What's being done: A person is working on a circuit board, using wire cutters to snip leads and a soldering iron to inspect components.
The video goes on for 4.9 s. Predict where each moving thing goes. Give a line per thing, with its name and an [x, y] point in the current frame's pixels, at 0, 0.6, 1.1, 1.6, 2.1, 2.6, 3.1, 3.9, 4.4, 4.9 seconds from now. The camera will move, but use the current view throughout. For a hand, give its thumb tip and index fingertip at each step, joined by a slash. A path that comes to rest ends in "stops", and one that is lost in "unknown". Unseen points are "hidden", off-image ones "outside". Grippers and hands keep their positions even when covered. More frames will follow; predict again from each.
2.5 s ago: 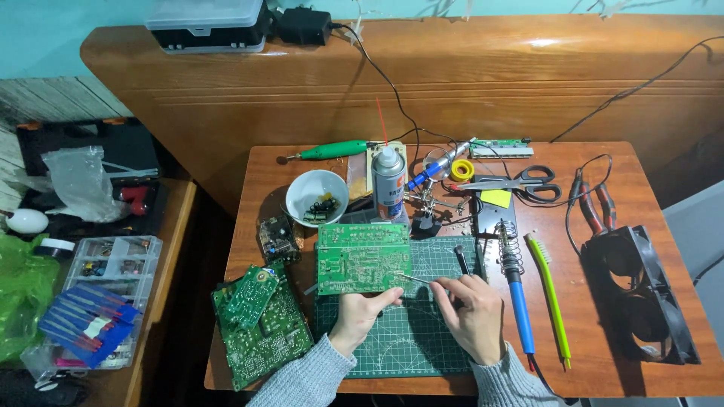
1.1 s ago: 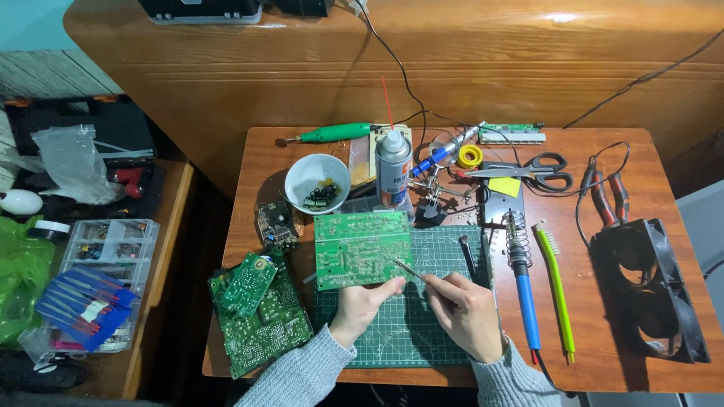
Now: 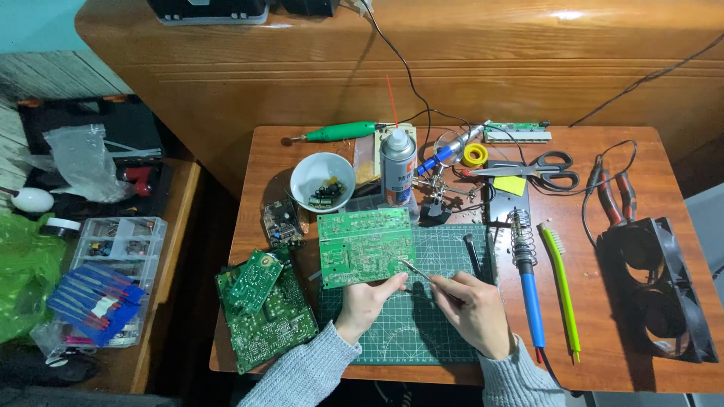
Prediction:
left hand: [403, 277]/[403, 289] [404, 279]/[404, 287] [403, 277]/[403, 289] [403, 277]/[403, 287] [409, 282]/[404, 301] [409, 284]/[407, 290] [406, 281]/[405, 291] [409, 285]/[406, 284] [386, 260]/[413, 282] [380, 259]/[409, 277]

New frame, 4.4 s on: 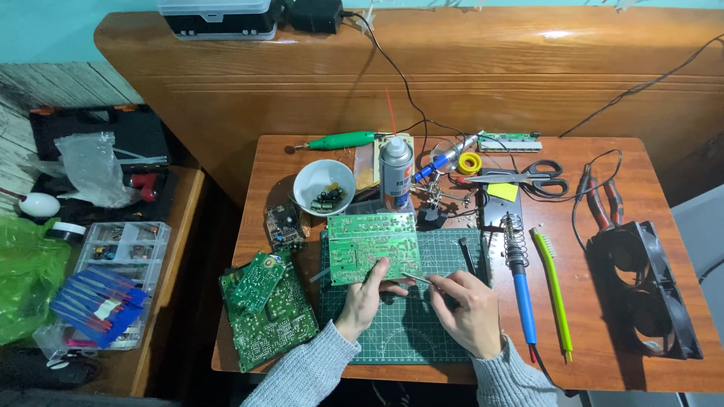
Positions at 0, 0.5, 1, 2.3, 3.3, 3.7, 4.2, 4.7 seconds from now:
left hand: [385, 260]/[411, 283] [380, 260]/[407, 278] [394, 267]/[410, 283] stops

